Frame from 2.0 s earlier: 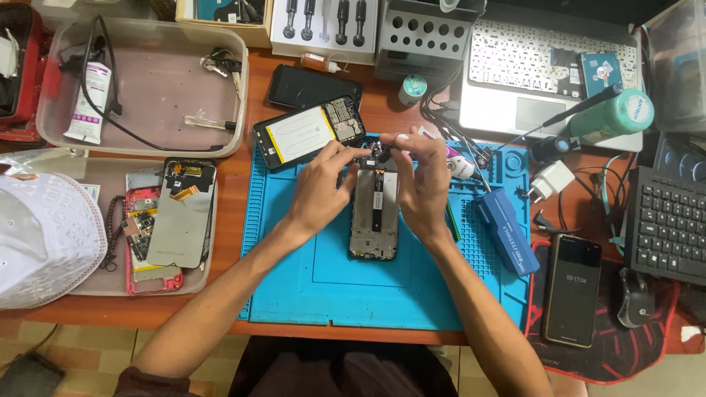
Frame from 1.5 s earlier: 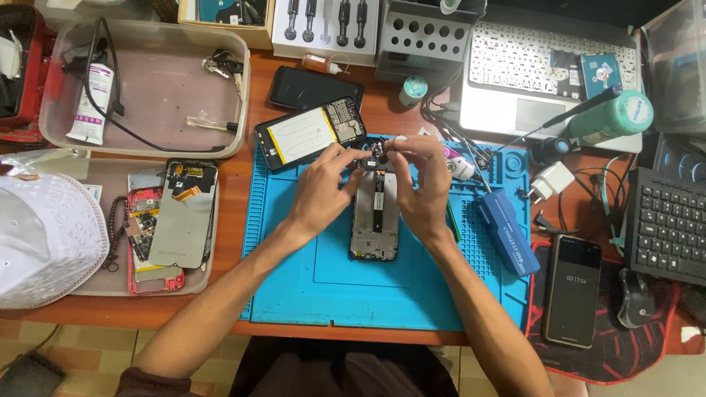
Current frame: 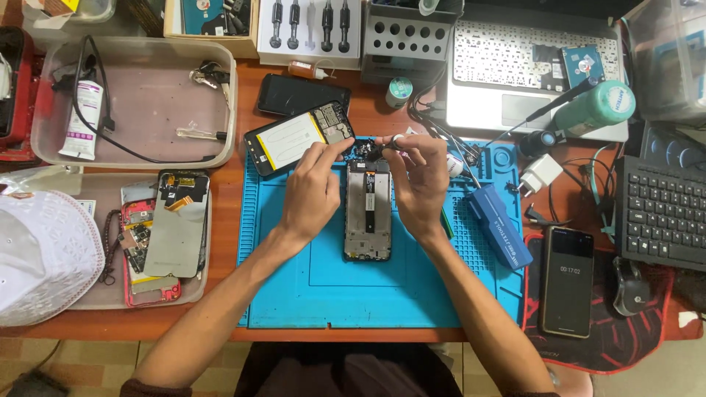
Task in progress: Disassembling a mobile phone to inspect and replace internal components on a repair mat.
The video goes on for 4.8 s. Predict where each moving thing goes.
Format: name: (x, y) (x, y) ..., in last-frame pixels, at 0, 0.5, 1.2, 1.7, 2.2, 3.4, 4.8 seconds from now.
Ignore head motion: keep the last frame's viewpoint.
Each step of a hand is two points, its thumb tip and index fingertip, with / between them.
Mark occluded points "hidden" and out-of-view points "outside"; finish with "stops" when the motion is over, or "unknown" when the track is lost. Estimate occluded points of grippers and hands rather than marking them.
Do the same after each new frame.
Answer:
black precision screwdriver: (384, 148) (369, 153) (364, 154) (363, 151) (361, 154) (365, 153) (378, 151)
left hand: (324, 171)/(354, 141) (326, 171)/(360, 147) (334, 170)/(358, 159) (331, 168)/(357, 153) (336, 171)/(358, 156) (344, 175)/(354, 160) (351, 172)/(353, 169)
right hand: (389, 150)/(399, 138) (372, 159)/(378, 147) (359, 153)/(369, 150) (357, 155)/(373, 140) (361, 158)/(370, 152) (365, 158)/(372, 150) (388, 151)/(402, 140)

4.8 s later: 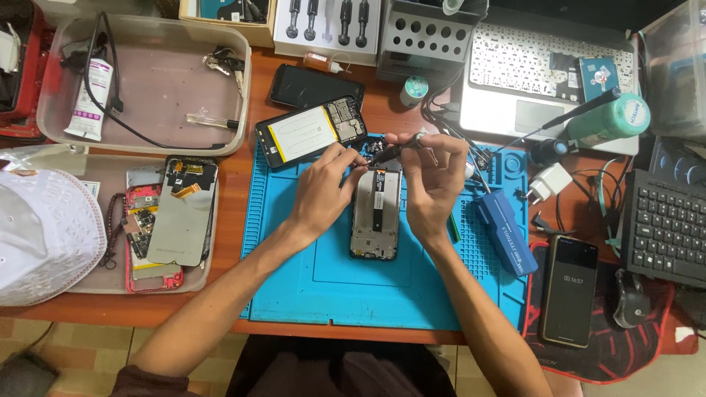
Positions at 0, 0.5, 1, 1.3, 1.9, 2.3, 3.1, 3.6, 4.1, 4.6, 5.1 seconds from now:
black precision screwdriver: (395, 150) (395, 152) (418, 142) (417, 143) stops
left hand: (363, 169)/(365, 166) (370, 166)/(373, 153) (363, 170)/(372, 153) (363, 173)/(371, 155) (362, 176)/(372, 156) (361, 176)/(372, 155) (361, 178)/(371, 154) (360, 179)/(371, 154) (363, 178)/(372, 155) stops
right hand: (405, 151)/(421, 140) (404, 150)/(419, 140) (426, 138)/(435, 126) (422, 139)/(431, 125) (419, 143)/(425, 138) (417, 145)/(418, 136) (413, 143)/(424, 133) (422, 143)/(424, 128) (419, 144)/(426, 135) (424, 140)/(432, 125) (429, 143)/(453, 126)

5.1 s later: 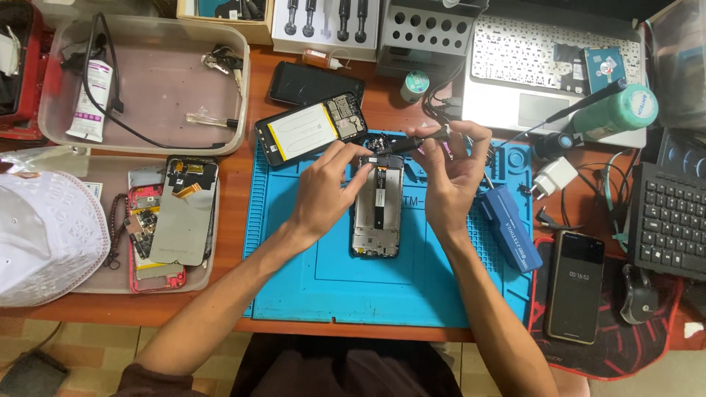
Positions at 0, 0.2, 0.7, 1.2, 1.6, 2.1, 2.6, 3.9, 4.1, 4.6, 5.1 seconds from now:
black precision screwdriver: (413, 141) (411, 142) (411, 145) (416, 142) (409, 146) (401, 141) (399, 141) (398, 141) (401, 142) stops
right hand: (430, 139)/(454, 121) (430, 140)/(456, 119) (421, 145)/(441, 136) (416, 147)/(429, 137) (408, 145)/(422, 139) (392, 142)/(410, 134) (401, 139)/(409, 132) (397, 141)/(405, 131) (410, 143)/(412, 128) (426, 132)/(448, 115) (420, 132)/(442, 121)

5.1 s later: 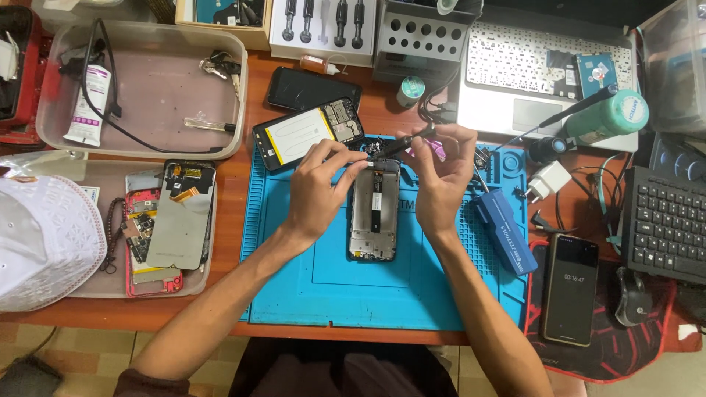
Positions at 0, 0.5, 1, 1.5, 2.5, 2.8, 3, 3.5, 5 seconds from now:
black precision screwdriver: (402, 143) (392, 150) (381, 152) (376, 152) (368, 143) (368, 142) (366, 138) (368, 138) (385, 139)
left hand: (362, 161)/(365, 157) (341, 157)/(359, 137) (341, 157)/(358, 140) (349, 163)/(366, 150) (343, 163)/(359, 151) (342, 162)/(359, 147) (342, 160)/(357, 146) (338, 159)/(355, 145) (350, 162)/(353, 162)
right hand: (416, 137)/(437, 126) (393, 152)/(407, 145) (382, 157)/(390, 152) (372, 152)/(385, 152) (366, 147)/(381, 142) (363, 148)/(381, 140) (366, 145)/(374, 139) (371, 145)/(372, 139) (398, 133)/(415, 122)

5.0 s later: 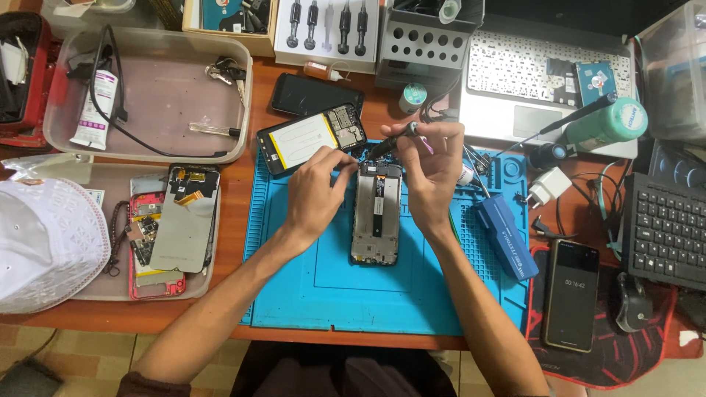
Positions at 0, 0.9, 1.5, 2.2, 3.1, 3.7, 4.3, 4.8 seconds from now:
black precision screwdriver: (388, 143) (403, 169) (415, 172) (423, 161) (393, 171) (403, 168) (406, 167) (400, 169)
opened phone frame with black flex cable: (376, 214) (376, 214) (376, 214) (362, 197) (358, 201) stops
small black speaker cover: (381, 170) (381, 170) (381, 170) (383, 149) (378, 156) stops
left hand: (353, 166)/(356, 166) (362, 188)/(369, 154) (364, 186)/(361, 148) (346, 146)/(395, 194) (361, 172)/(384, 194) (359, 165)/(385, 210) (360, 172)/(388, 196) (356, 176)/(384, 193)
right hand: (401, 137)/(418, 127) (398, 180)/(390, 159) (395, 184)/(401, 163) (393, 151)/(398, 133) (381, 172)/(380, 147) (378, 162)/(377, 142) (384, 163)/(382, 149) (378, 164)/(379, 148)

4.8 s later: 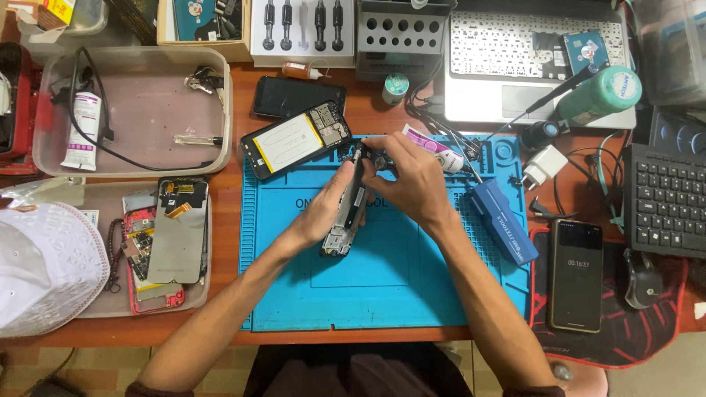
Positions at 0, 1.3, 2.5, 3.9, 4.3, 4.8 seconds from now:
black precision screwdriver: (383, 162) (419, 134) (374, 166) (397, 144) stops
opened phone frame with black flex cable: (346, 200) (361, 202) stops
small black speaker cover: (360, 152) (384, 143) (328, 162) hidden (263, 146) (252, 155)
left hand: (341, 173)/(373, 187) (354, 170)/(357, 153) (316, 141)/(314, 121) (247, 159)/(247, 130) (248, 148)/(262, 142) (244, 155)/(254, 154)
right hand: (361, 159)/(359, 143) (392, 130)/(390, 128) (341, 176)/(337, 164) (371, 138)/(365, 132) stops

